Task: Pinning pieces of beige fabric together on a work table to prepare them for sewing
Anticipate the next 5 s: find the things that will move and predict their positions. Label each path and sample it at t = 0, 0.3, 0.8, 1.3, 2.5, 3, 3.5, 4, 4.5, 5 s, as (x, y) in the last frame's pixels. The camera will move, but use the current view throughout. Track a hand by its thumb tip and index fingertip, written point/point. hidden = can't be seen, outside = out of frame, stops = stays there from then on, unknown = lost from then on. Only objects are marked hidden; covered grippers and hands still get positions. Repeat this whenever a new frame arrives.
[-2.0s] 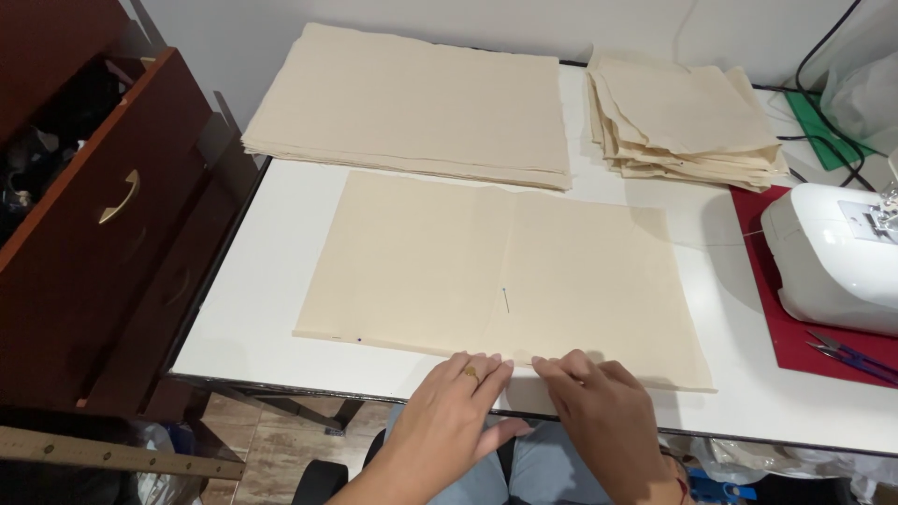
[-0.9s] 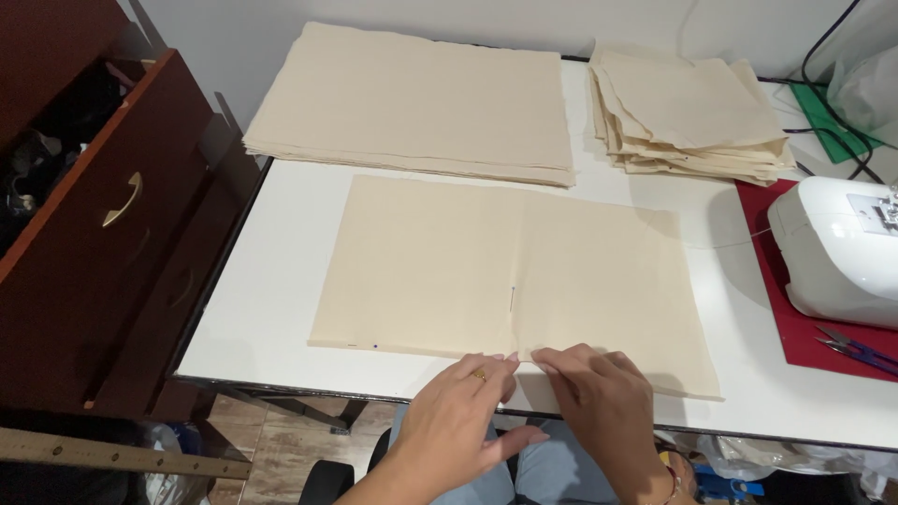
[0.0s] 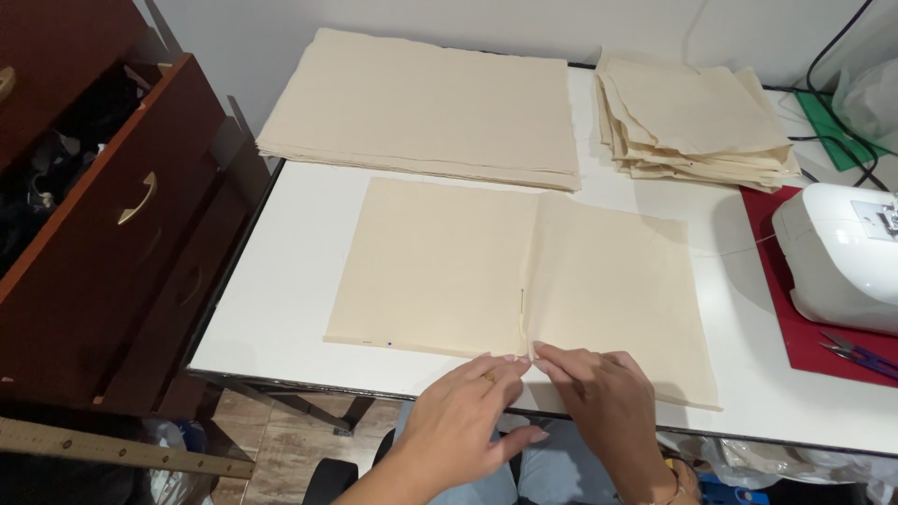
beige fabric piece with folded hem: (525, 285) (512, 275) (488, 280) (498, 280) (506, 276) stops
left hand: (544, 430)/(519, 379) (514, 410)/(499, 374) (504, 409)/(487, 378) (549, 427)/(537, 369) (595, 456)/(568, 369) (606, 454)/(590, 373) (615, 458)/(607, 379) (633, 466)/(625, 381) (648, 472)/(638, 383) (665, 483)/(650, 387)
right hand: (551, 363)/(543, 354) (551, 387)/(539, 368) (545, 386)/(536, 361) (561, 375)/(558, 379) (597, 379)/(602, 378) (614, 382)/(619, 381) (629, 387)/(641, 385) (645, 388)/(654, 390) (654, 392)/(678, 400) (677, 396)/(688, 400)

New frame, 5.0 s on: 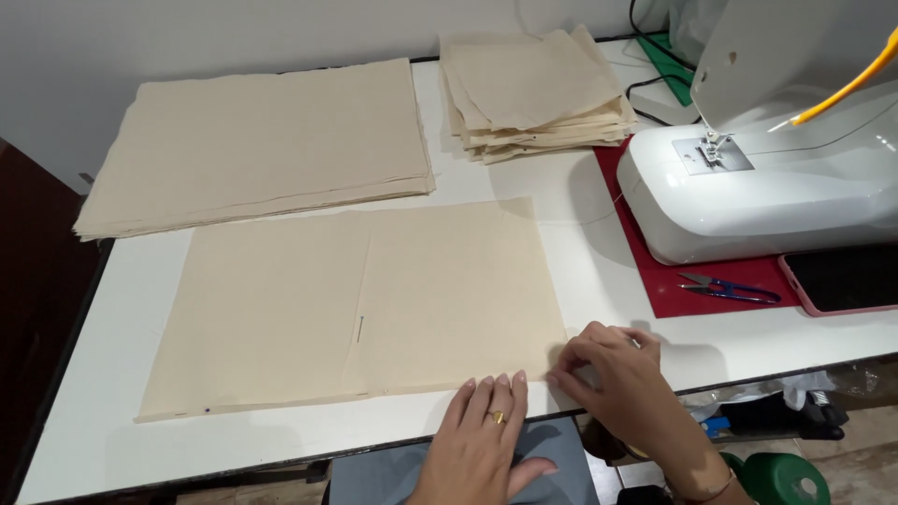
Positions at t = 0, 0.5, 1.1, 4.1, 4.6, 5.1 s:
beige fabric piece with folded hem: (362, 302) (362, 299) (362, 304) (379, 309) (365, 304) (366, 302)
dark-headed sewing pin: (361, 328) (361, 328) (361, 328) (505, 293) (539, 328) (575, 366)
left hand: (558, 468)/(523, 376) (573, 468)/(539, 376) (592, 466)/(560, 373) (573, 373)/(567, 380) (595, 436)/(568, 363) (591, 435)/(568, 364)
right hand: (555, 376)/(566, 377) (571, 369)/(577, 374) (582, 367)/(596, 361) (505, 298)/(506, 298) (563, 315)/(561, 314) (591, 374)/(582, 369)

